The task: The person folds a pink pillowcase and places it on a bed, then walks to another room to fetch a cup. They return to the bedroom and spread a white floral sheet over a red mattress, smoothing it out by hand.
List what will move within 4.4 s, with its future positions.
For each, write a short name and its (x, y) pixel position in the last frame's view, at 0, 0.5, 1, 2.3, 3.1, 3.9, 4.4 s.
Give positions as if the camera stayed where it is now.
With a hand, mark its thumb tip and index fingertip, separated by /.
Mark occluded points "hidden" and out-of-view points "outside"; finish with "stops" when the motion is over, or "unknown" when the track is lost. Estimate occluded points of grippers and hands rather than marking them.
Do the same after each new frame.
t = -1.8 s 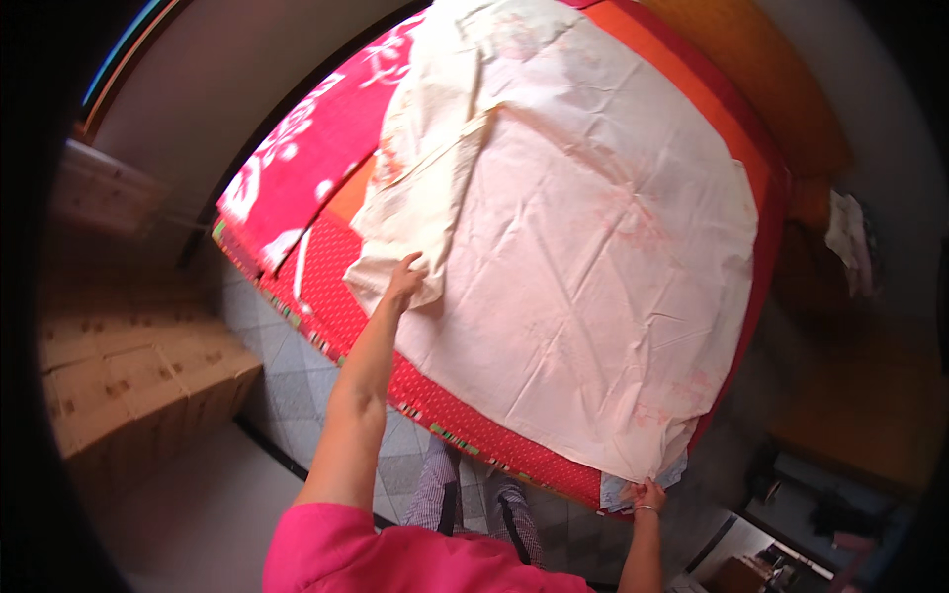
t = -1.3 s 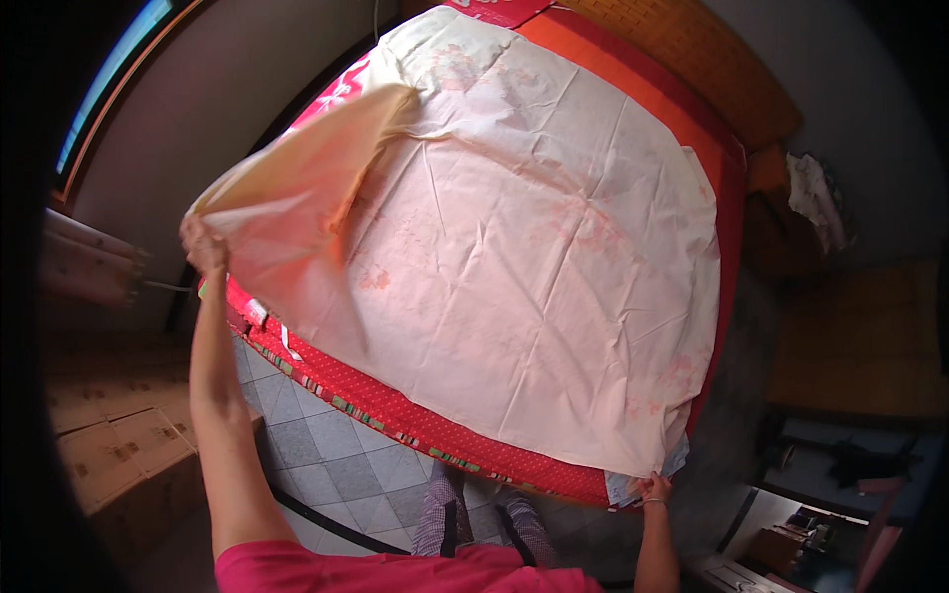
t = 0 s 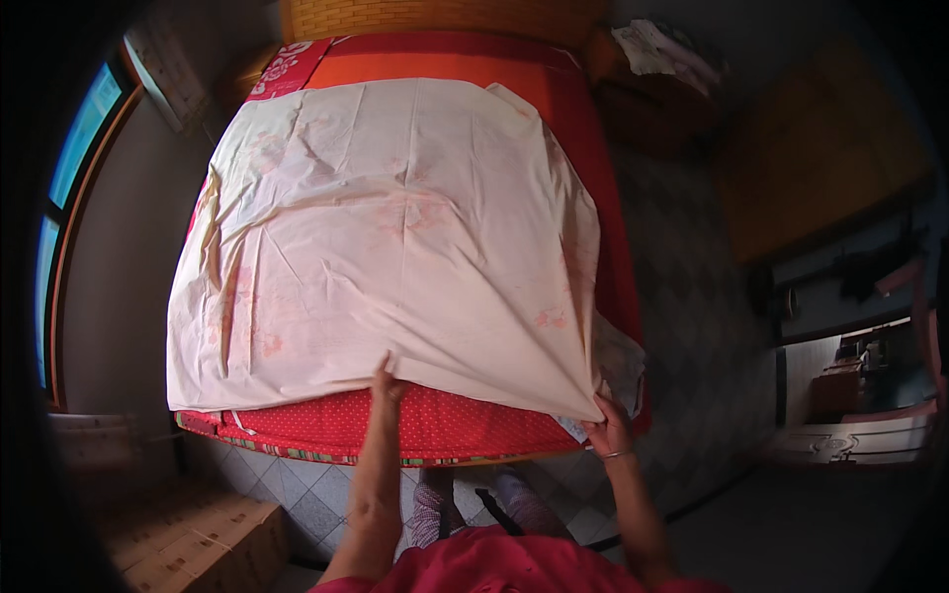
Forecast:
white floral bed sheet: (397, 237) (408, 238) (411, 275) (404, 245) (407, 231) (400, 262) (399, 256)
left hand: (392, 354)/(401, 354) (214, 388)/(197, 384) (162, 384)/(154, 370) (149, 254)/(176, 247) (212, 308)/(212, 336) (221, 346)/(220, 341) (177, 328)/(183, 336)
right hand: (602, 396)/(600, 386) (632, 407)/(628, 403) (759, 392)/(753, 387) unknown

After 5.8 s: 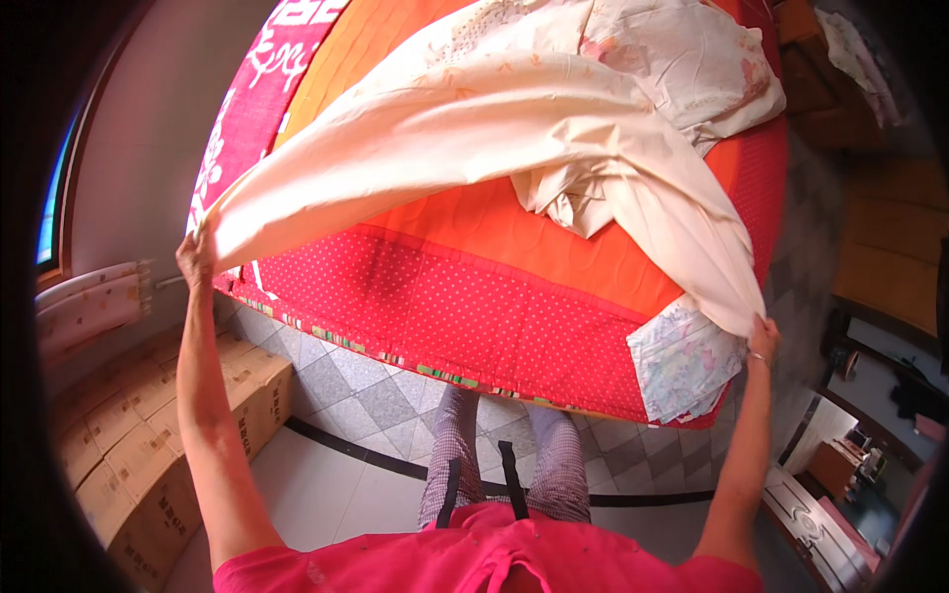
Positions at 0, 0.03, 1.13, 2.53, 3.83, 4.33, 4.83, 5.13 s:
white floral bed sheet: (549, 111) (554, 116) (525, 184) (634, 70) stops
folded pastel patterned cloth: (687, 360) (687, 360) (687, 360) (735, 400) hidden (875, 353) (935, 242) hidden
left hand: (211, 218)/(213, 219) (201, 222)/(203, 224) (239, 227)/(237, 210) (584, 435)/(584, 424) unknown
right hand: (757, 317)/(756, 325) (769, 327)/(770, 335) (645, 436)/(647, 428) (746, 411)/(745, 407) unknown

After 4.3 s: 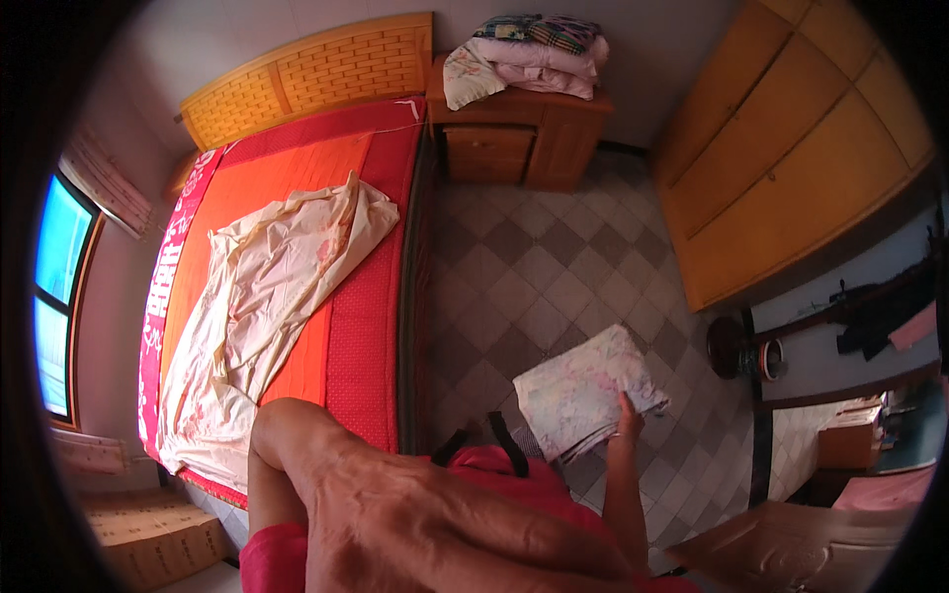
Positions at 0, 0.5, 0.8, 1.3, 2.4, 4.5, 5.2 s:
white floral bed sheet: (259, 304) (259, 304) (259, 304) (259, 304) (259, 304) (262, 216) (300, 260)
folded pastel patterned cloth: (586, 393) (604, 151) (588, 62) outside (501, 13) hidden hidden
left hand: outside (515, 91)/(522, 82) (456, 107)/(457, 103) (434, 90)/(433, 91) (383, 185)/(381, 189) (281, 229)/(277, 234) (381, 199)/(381, 201)
right hand: (623, 393)/(626, 394) (639, 144)/(639, 146) (621, 52)/(620, 60) outside (464, 25)/(460, 15) (300, 36)/(300, 40) (392, 155)/(403, 167)

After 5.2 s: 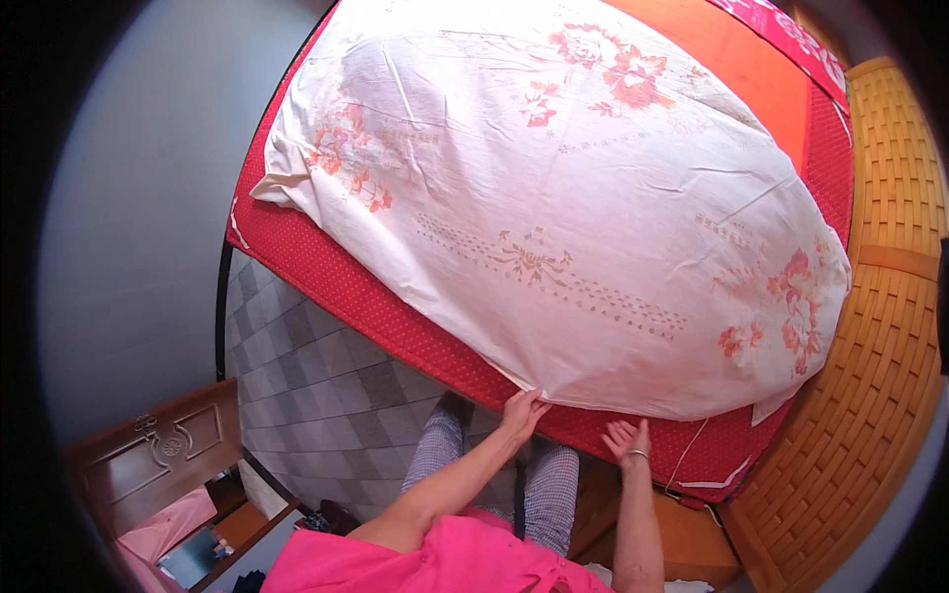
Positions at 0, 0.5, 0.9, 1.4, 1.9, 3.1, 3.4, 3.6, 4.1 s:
white floral bed sheet: (571, 185) (550, 185) (548, 197) (505, 183) (453, 145) (396, 155) (391, 166) (398, 168) (485, 157)
left hand: (539, 389)/(542, 383) (439, 299)/(454, 285) (359, 287)/(365, 279) (363, 277)/(370, 272) (283, 206)/(289, 198) (241, 240)/(239, 239) (236, 247)/(236, 247) (242, 246)/(242, 249) (282, 234)/(271, 226)
right hand: (651, 419)/(625, 420) (690, 413)/(681, 401) (694, 437)/(690, 438) (624, 399)/(618, 397) (541, 367)/(539, 368) (539, 387)/(535, 388) (524, 386)/(521, 389) (517, 390)/(516, 393) (481, 376)/(484, 377)

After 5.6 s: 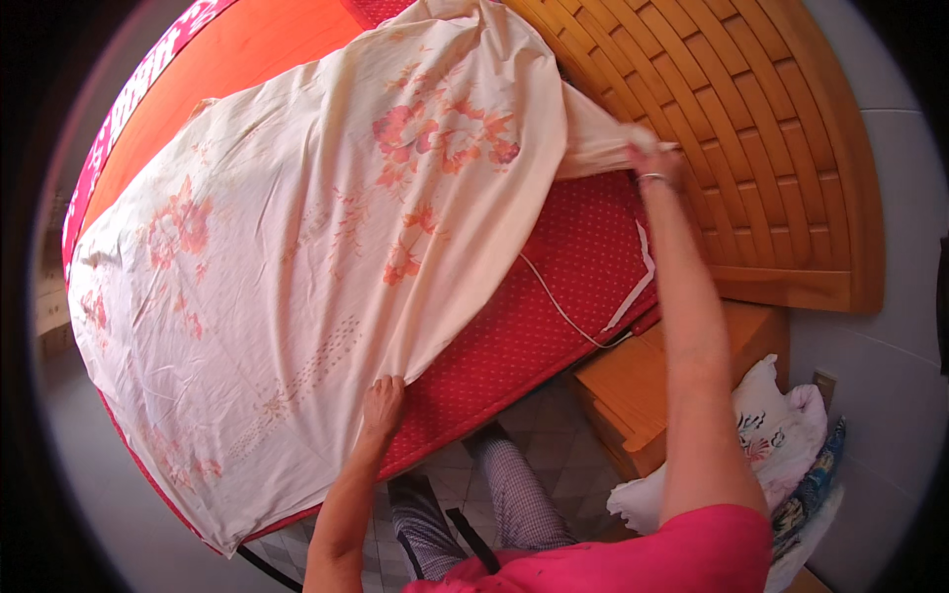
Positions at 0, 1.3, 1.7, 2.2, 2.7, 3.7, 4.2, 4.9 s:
white floral bed sheet: (289, 245) (294, 275) (253, 342) (201, 308) stops
left hand: (398, 393)/(396, 390) (444, 437)/(443, 429) (369, 453)/(365, 448) (375, 514)/(372, 509) outside outside (181, 571)/(182, 570) (73, 414)/(73, 411)
right hand: (651, 140)/(649, 140) (654, 260)/(659, 244) (432, 426)/(417, 420) (469, 450)/(467, 444) (344, 553)/(339, 540) (227, 566)/(227, 561) (229, 561)/(230, 555) (127, 461)/(128, 460)

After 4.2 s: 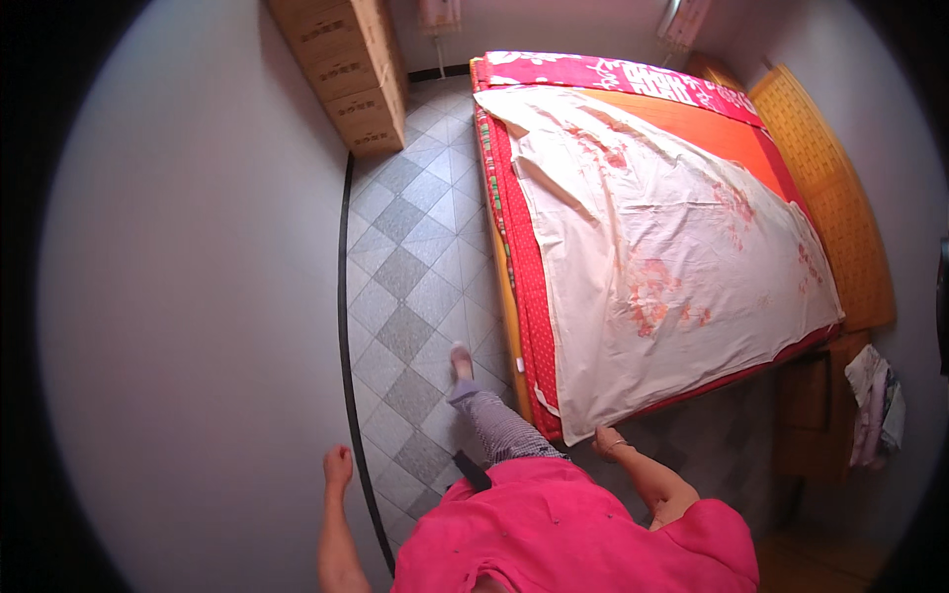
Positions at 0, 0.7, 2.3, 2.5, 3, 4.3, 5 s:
white floral bed sheet: (660, 237) (660, 237) (600, 238) (608, 240) (601, 237) (584, 215) (576, 239)
left hand: (348, 451)/(348, 451) (417, 135)/(418, 136) (500, 77)/(498, 78) (501, 70)/(501, 71) (486, 67)/(487, 65) (477, 74)/(481, 71) (482, 78)/(486, 68)
right hand: (596, 441)/(599, 434) (534, 250)/(535, 252) (543, 221)/(547, 222) (542, 222)/(546, 222) (514, 206)/(517, 205) (493, 205)/(497, 203) (477, 246)/(483, 246)

